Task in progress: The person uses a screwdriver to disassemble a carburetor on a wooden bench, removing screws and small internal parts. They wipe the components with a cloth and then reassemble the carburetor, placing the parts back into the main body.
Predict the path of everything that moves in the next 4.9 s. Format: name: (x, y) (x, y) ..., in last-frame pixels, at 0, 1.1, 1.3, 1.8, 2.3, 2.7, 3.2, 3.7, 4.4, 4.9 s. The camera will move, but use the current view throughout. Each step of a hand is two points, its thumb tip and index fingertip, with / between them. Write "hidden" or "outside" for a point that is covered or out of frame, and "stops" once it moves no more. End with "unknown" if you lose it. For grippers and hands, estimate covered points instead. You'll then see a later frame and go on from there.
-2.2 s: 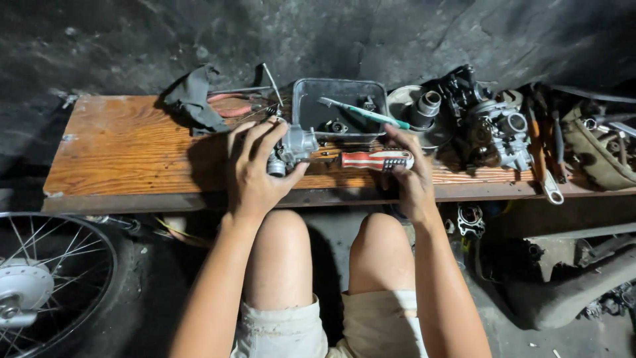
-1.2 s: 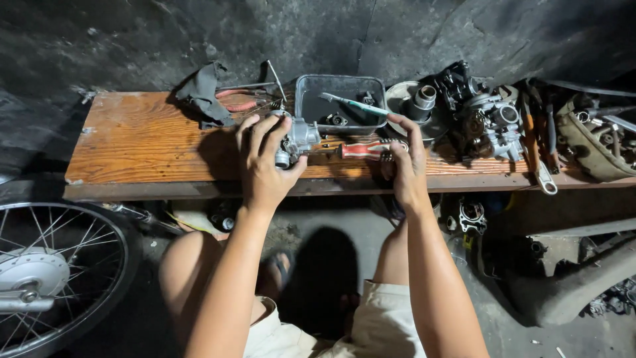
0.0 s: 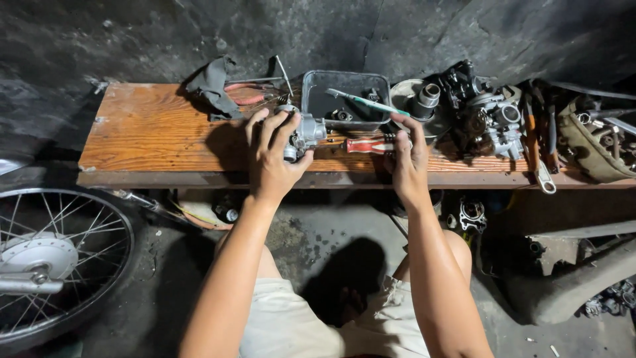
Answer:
silver carburetor body: (302, 133) (303, 134) (299, 130) (261, 134) (257, 124) (278, 117) (290, 130) (282, 121) (247, 120) (244, 118)
red and white handled screwdriver: (365, 145) (367, 144) (389, 142) (396, 139) (375, 139) (374, 136) (367, 137) hidden hidden hidden
left hand: (309, 149)/(301, 115) (313, 149)/(302, 115) (310, 145)/(293, 110) (286, 145)/(238, 112) (242, 119)/(245, 110) (279, 118)/(268, 109) (264, 128)/(274, 114) (299, 138)/(262, 114) (268, 127)/(218, 124) (257, 123)/(220, 116)
right hand: (407, 134)/(396, 116) (400, 134)/(394, 114) (424, 135)/(416, 118) (423, 138)/(419, 125) (398, 153)/(398, 135) (391, 151)/(390, 138) (373, 139)/(372, 128) (358, 134)/(359, 127) (352, 131)/(355, 118) (352, 135)/(353, 131)

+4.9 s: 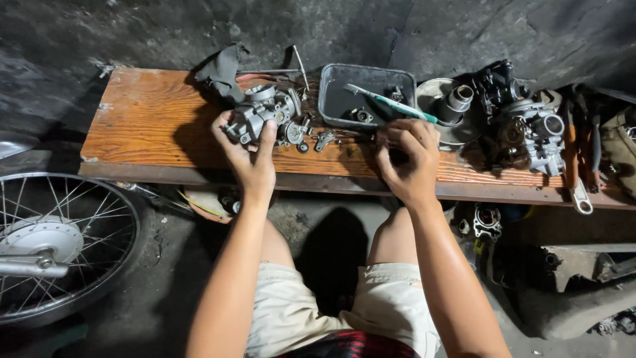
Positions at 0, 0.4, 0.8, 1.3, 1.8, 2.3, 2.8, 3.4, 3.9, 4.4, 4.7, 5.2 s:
silver carburetor body: (263, 116) (275, 127) (277, 125) (275, 124) (274, 123) (276, 126) (275, 124) (253, 112) (254, 117) (244, 120) (252, 125) (255, 122)
left hand: (277, 122)/(238, 113) (292, 143)/(253, 126) (296, 141)/(256, 125) (276, 130)/(246, 115) (273, 129)/(245, 116) (264, 126)/(242, 115) (260, 124)/(241, 110) (271, 125)/(224, 99) (274, 132)/(231, 109) (264, 133)/(221, 108) (266, 130)/(226, 115) (272, 128)/(229, 103)
right hand: (380, 141)/(381, 137) (379, 143)/(379, 144) (378, 143)/(379, 145) (377, 143)/(380, 145) (377, 142)/(378, 145) (377, 143)/(378, 146) (377, 144)/(378, 146) (376, 144)/(377, 146) (370, 148)/(371, 145) stops

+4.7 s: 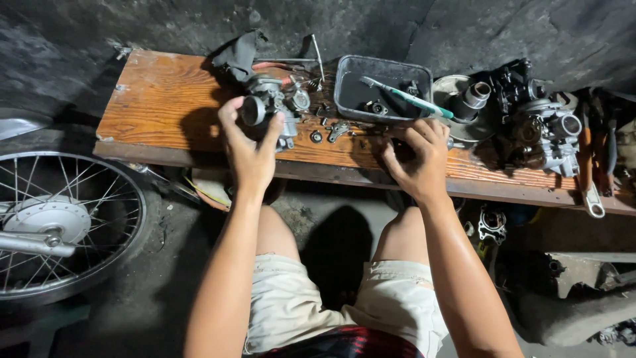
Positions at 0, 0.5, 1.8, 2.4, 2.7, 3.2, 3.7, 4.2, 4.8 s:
silver carburetor body: (271, 110) (275, 107) (291, 111) stops
dark gray cloth: (237, 56) (237, 56) (217, 50) (247, 115) (310, 151) (379, 185) (391, 181) (406, 178) (405, 164)
small round black diaphragm: (316, 136) (316, 136) hidden hidden hidden (391, 151) (399, 168) (407, 155) (399, 144)
left hand: (284, 117)/(246, 100) (291, 114)/(250, 87) (229, 67)/(213, 44) (262, 134)/(230, 91) (302, 149)/(301, 117) (362, 160)/(373, 138) (396, 168)/(393, 166) (412, 171)/(407, 147) (398, 150)/(397, 144)
right hand: (385, 140)/(387, 137) (386, 141)/(387, 136) (312, 145)/(318, 135) (313, 142)/(325, 143) (340, 138)/(348, 131) (390, 160)/(408, 145) (398, 173)/(423, 158) (413, 157)/(434, 148) (423, 143)/(422, 140)

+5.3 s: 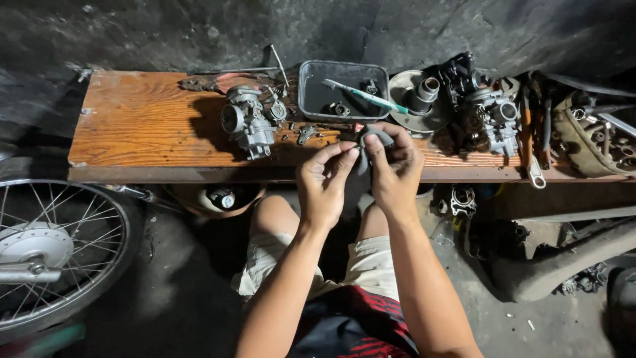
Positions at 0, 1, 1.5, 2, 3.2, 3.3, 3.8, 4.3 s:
dark gray cloth: (370, 149) (368, 153) (364, 157) (354, 165) (357, 170) (352, 170) (349, 173) (340, 173)
small round black diaphragm: (359, 146) (351, 140) (352, 142) (343, 146) (337, 154) (342, 161) (337, 161) (331, 158)
left hand: (356, 155)/(356, 149) (350, 148)/(346, 134) (349, 155)/(345, 144) (342, 151)/(338, 144) (337, 165)/(331, 155) (337, 166)/(332, 159) (332, 163)/(330, 157) (331, 163)/(326, 156)
right hand: (367, 137)/(370, 127) (375, 142)/(378, 134) (355, 150)/(366, 137) (348, 155)/(362, 139) (356, 166)/(372, 156) (344, 172)/(355, 161) (340, 172)/(346, 167) (337, 180)/(335, 173)

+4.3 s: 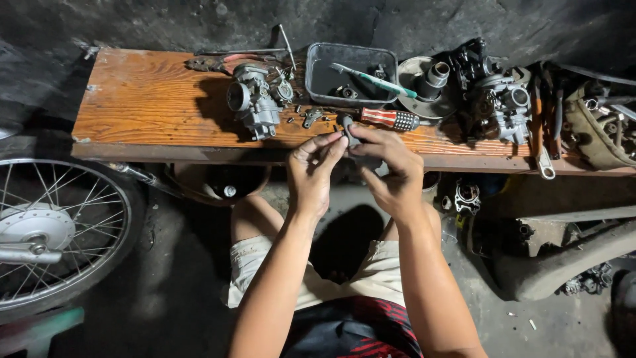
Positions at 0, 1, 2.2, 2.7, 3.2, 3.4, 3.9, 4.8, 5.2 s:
silver carburetor body: (257, 99) (257, 99) (257, 99) (260, 97) (299, 109) (320, 111) (322, 114) (319, 118) (316, 118)
dark gray cloth: (358, 149) (348, 150) (187, 90) stops
small round black diaphragm: (347, 136) hidden (346, 130) (345, 131) (345, 134) (355, 130) (335, 122) (327, 122) (336, 109)
left hand: (345, 143)/(341, 136) (333, 159)/(331, 146) (210, 111)/(205, 96) (278, 117)/(236, 66) (303, 121)/(279, 79) (320, 124)/(309, 84) (325, 129)/(317, 89) (324, 133)/(320, 93) (322, 126)/(312, 92)
right hand: (353, 158)/(352, 151) (381, 121)/(377, 121) (349, 134)/(355, 130) (350, 137)/(355, 131) (348, 136)/(352, 133) (356, 133)/(360, 130) (335, 128)/(337, 123) (330, 125)/(334, 116) (339, 117)/(342, 111)

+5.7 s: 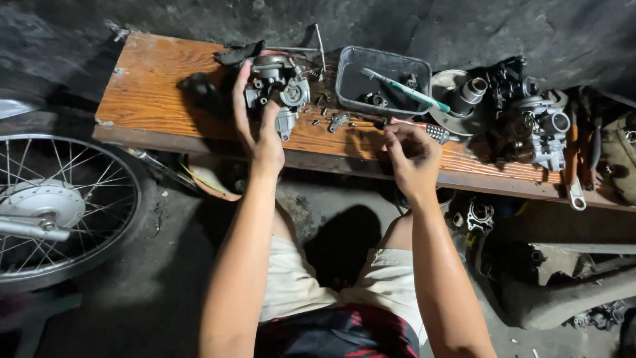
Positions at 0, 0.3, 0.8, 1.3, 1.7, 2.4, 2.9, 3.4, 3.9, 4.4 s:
silver carburetor body: (276, 93) (276, 97) (281, 97) (283, 99) (284, 94) (280, 84) (281, 87) (293, 91) (313, 109) (308, 110)
small round black diaphragm: (387, 124) (373, 137) (369, 139) hidden hidden hidden hidden hidden hidden hidden
small metal cover with spring: (317, 75) (317, 75) (317, 75) (317, 75) (317, 75) hidden hidden (345, 103) (348, 131) (343, 120)
left hand: (277, 103)/(249, 67) (278, 97)/(246, 66) (281, 100)/(252, 67) (283, 100)/(255, 67) (285, 95)/(257, 63) (279, 91)/(250, 60) (280, 93)/(250, 62) (295, 99)/(267, 65) (318, 119)/(298, 83) (315, 117)/(294, 82)
right hand: (388, 137)/(386, 130) (379, 135)/(378, 134) (377, 142)/(376, 141) (378, 139)/(378, 141) (375, 134)/(375, 135) (324, 82)/(327, 59) (324, 73)/(334, 61) (343, 112)/(354, 103) (343, 141)/(348, 142) (334, 134)/(344, 114)

